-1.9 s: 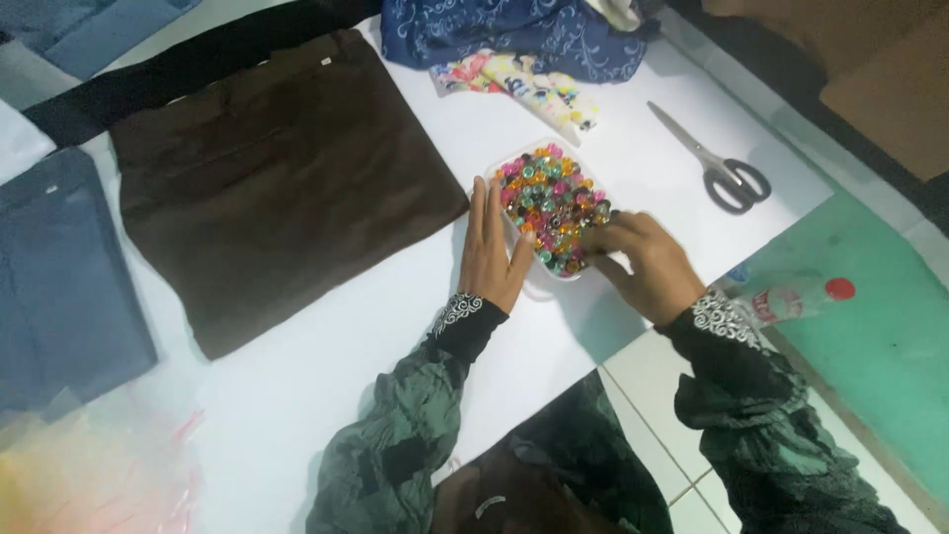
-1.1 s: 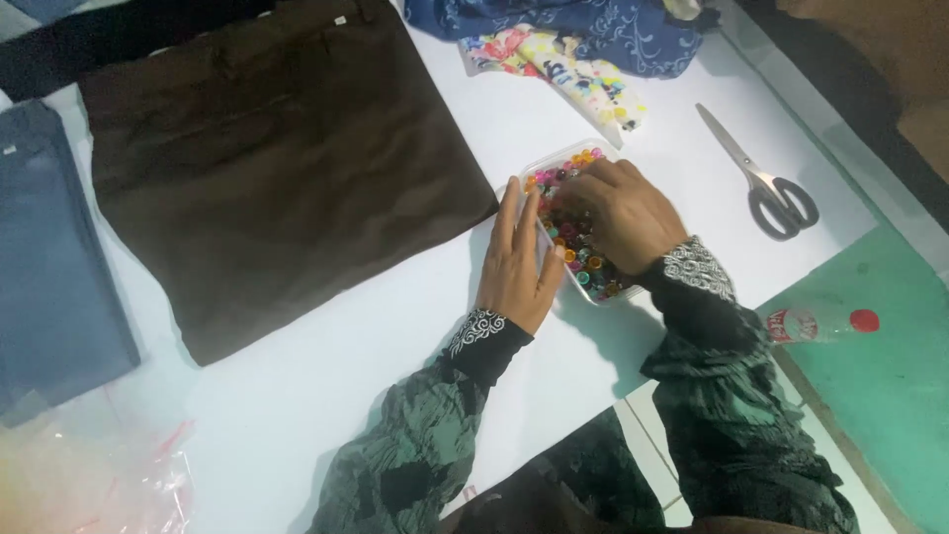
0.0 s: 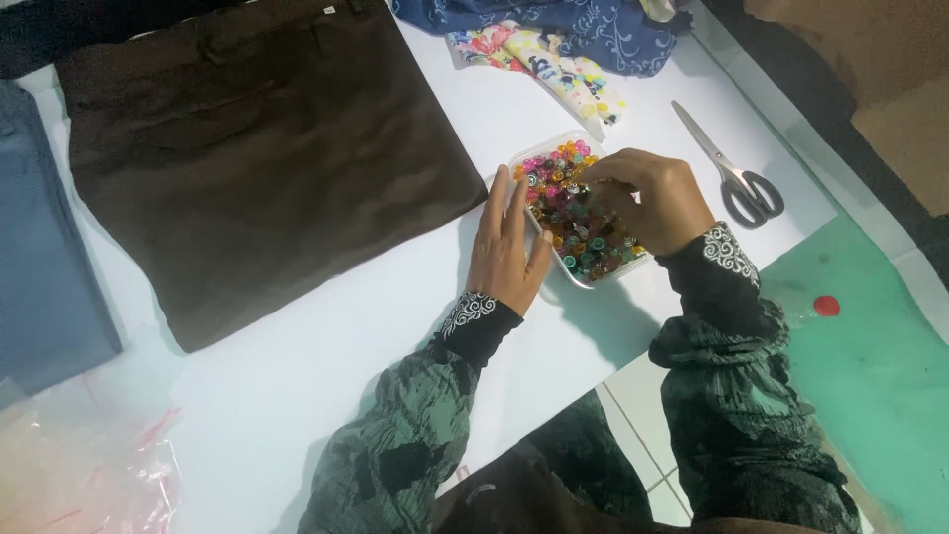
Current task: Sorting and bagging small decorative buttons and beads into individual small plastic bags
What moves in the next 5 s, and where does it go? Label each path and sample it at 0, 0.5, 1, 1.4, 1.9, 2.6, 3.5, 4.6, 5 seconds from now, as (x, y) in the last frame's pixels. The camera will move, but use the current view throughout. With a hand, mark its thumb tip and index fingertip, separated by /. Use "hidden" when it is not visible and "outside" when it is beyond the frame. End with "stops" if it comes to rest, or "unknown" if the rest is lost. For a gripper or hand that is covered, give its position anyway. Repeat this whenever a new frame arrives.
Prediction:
left hand: (545, 232)/(526, 175) (546, 230)/(528, 174) (545, 231)/(528, 175) (543, 230)/(526, 175) (543, 232)/(526, 176) (544, 233)/(528, 175) (537, 236)/(526, 176) (548, 229)/(540, 173) (535, 189)/(554, 173)
right hand: (595, 187)/(582, 176) (584, 204)/(572, 189) (573, 191)/(557, 178) (587, 184)/(571, 169) (591, 179)/(573, 154) (566, 218)/(550, 200) (559, 217)/(544, 204) (581, 197)/(568, 187) (618, 170)/(607, 158)

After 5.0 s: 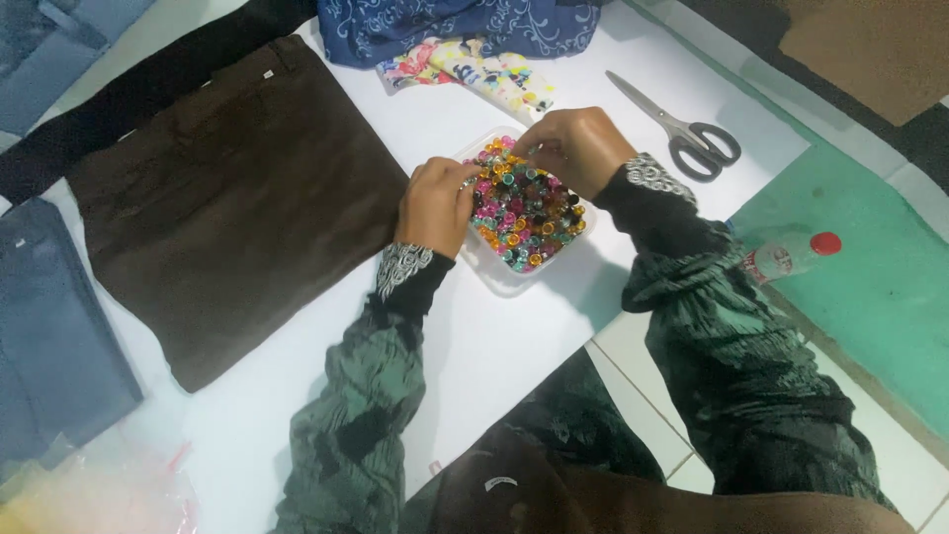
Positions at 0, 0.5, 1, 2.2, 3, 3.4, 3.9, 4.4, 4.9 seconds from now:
bunch of teal buttons: hidden hidden (491, 167) (464, 185) (390, 269) (355, 308) (351, 317) stops
left hand: (467, 191)/(480, 172) (484, 191)/(485, 178) (483, 173)/(495, 147) (496, 170)/(494, 137) (438, 222)/(444, 185) (364, 310)/(397, 295) (457, 241)/(464, 219) (506, 201)/(491, 188) (489, 175)/(492, 158)
right hand: (531, 157)/(517, 149) (518, 175)/(507, 174) (517, 158)/(503, 144) (509, 169)/(493, 151) (530, 179)/(508, 167) (524, 193)/(508, 187) (524, 188)/(513, 182) (516, 202)/(502, 197) (524, 177)/(509, 160)

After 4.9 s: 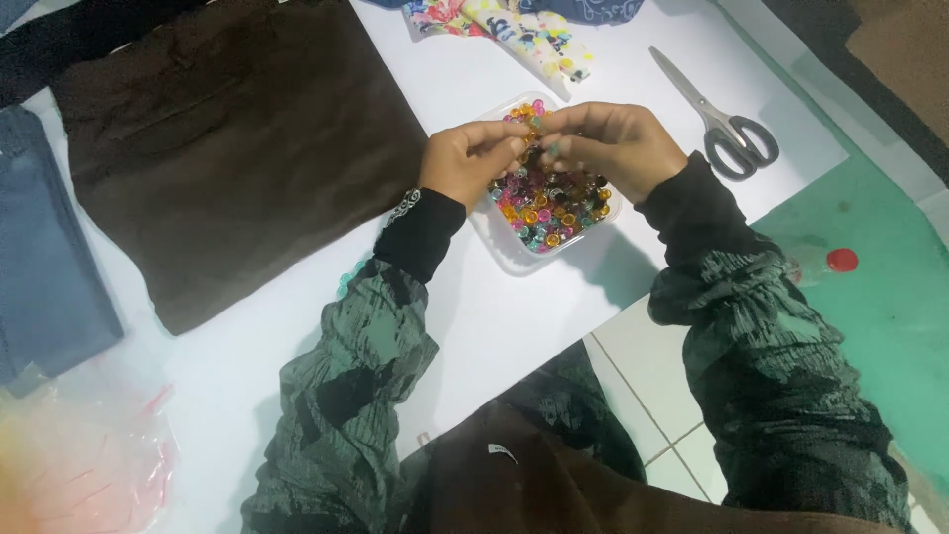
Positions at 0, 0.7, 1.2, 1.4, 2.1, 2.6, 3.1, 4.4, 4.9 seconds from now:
left hand: (516, 144)/(521, 125) (498, 135)/(502, 130) (500, 189)/(489, 186) (505, 182)/(500, 186) (494, 166)/(503, 163) (504, 188)/(491, 184) (510, 170)/(504, 180) (509, 196)/(513, 189) (532, 201)/(514, 197)
right hand: (554, 150)/(540, 129) (521, 175)/(518, 163) (516, 189)/(515, 180) (545, 155)/(533, 156) (528, 169)/(513, 170) (539, 220)/(531, 207) (532, 181)/(532, 180) (549, 198)/(536, 188) (553, 203)/(544, 191)

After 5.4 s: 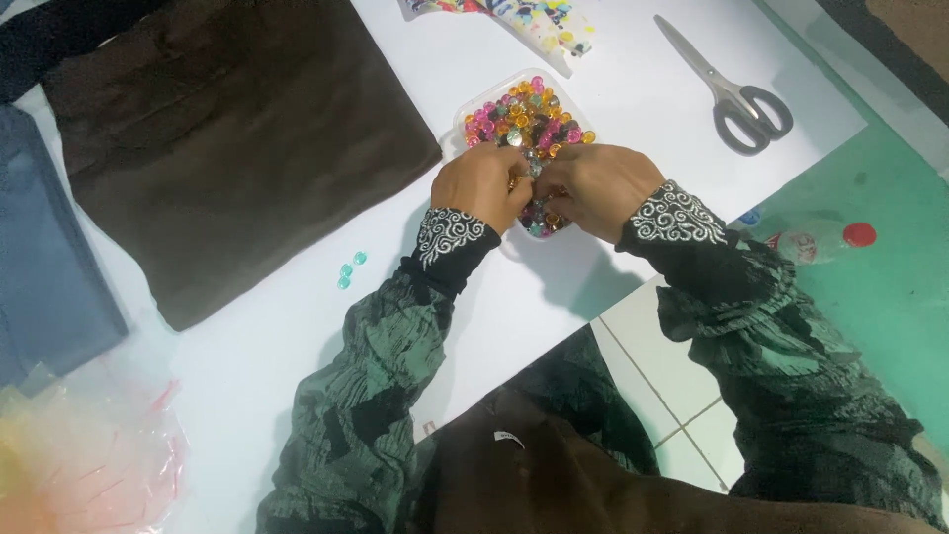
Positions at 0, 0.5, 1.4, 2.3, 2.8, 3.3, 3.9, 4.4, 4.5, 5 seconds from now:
bunch of teal buttons: (348, 270) (348, 270) (326, 271) (334, 273) (333, 274) (337, 274) (333, 286) (331, 282) (330, 268) (351, 261)
left hand: (527, 179)/(523, 171) (495, 194)/(490, 189) (316, 296)/(293, 265) (342, 300)/(301, 243) (345, 299)/(306, 245) (345, 300)/(305, 244) (346, 300)/(293, 241) stops
right hand: (549, 204)/(541, 190) (548, 187)/(542, 170) (330, 269)/(302, 256) (343, 268)/(319, 252) (342, 287)/(322, 251) (343, 267)/(330, 251) (333, 271)/(310, 267) (335, 248)/(319, 242) (337, 223)/(315, 233) (364, 232)/(346, 223)

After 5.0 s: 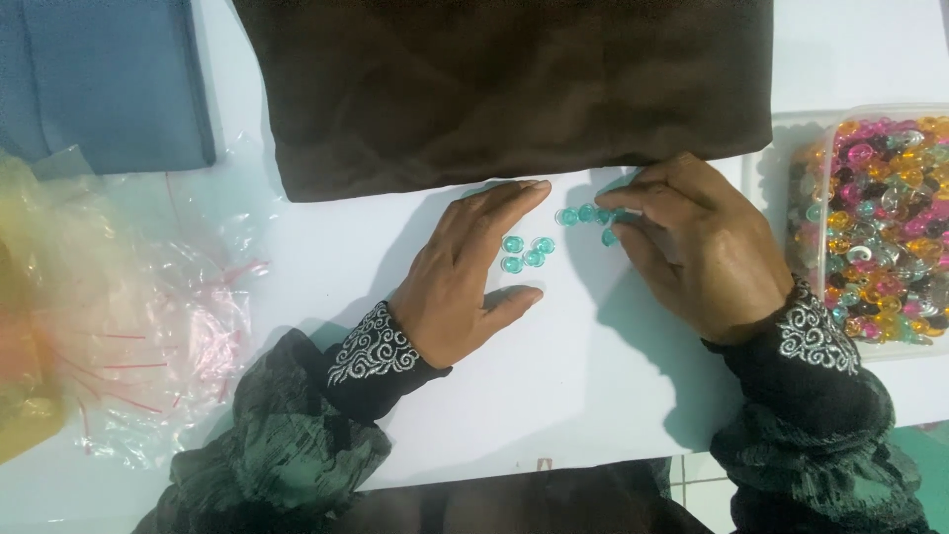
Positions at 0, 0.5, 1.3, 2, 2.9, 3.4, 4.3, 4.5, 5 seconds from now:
bunch of teal buttons: (560, 234) (558, 238) (562, 236) (525, 253) (534, 241) (612, 217) (576, 239) stops
left hand: (540, 287)/(538, 193) (538, 288)/(539, 195) (537, 288)/(539, 196) (534, 287)/(536, 194) (538, 294)/(542, 194) (472, 238)/(499, 177) (588, 300)/(601, 228) (640, 297)/(683, 227) (632, 280)/(644, 245)
right hand: (624, 223)/(607, 196) (622, 216)/(615, 190) (583, 228)/(593, 190) (558, 252)/(540, 238) (526, 280)/(509, 263) (517, 281)/(489, 260) (914, 306)/(924, 294) (935, 314)/outside (675, 388)/(706, 354)

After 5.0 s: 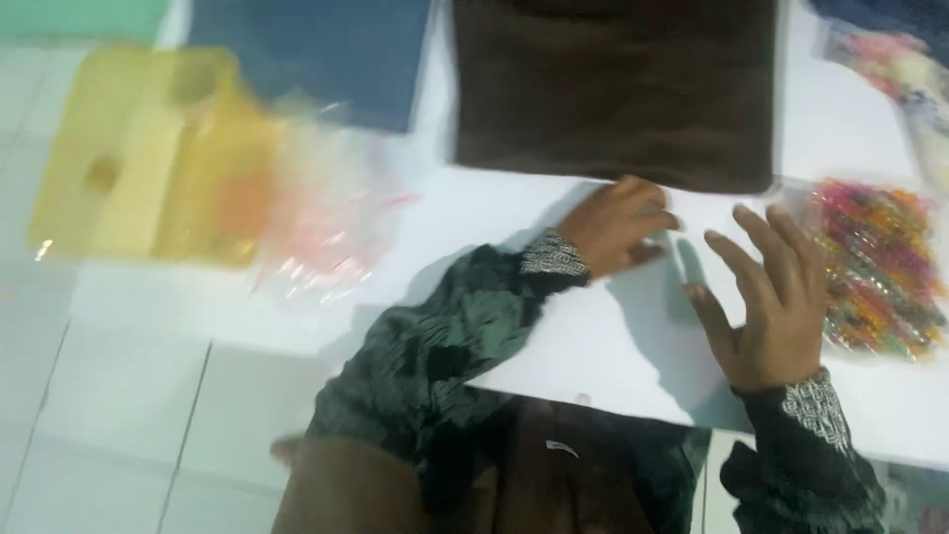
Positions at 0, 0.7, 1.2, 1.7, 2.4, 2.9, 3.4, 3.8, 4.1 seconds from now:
small clear zip bag: hidden (328, 209) (312, 208) (312, 202) (455, 183) (433, 247) (547, 179) (570, 166) (583, 159)
left hand: (669, 250)/(680, 227) (345, 235)/(272, 185) (344, 239)/(268, 185) (350, 241)/(270, 185) (444, 163)/(436, 111) (311, 176)/(293, 114) (546, 180)/(558, 155) (568, 159)/(571, 157) (564, 149)/(564, 155)
right hand: (692, 278)/(713, 238) (380, 234)/(353, 193) (325, 222)/(306, 190) (341, 181)/(339, 182) (489, 188)/(482, 195) (458, 233)/(450, 205) (580, 159)/(580, 140) (594, 165)/(592, 161) (598, 156)/(615, 135)

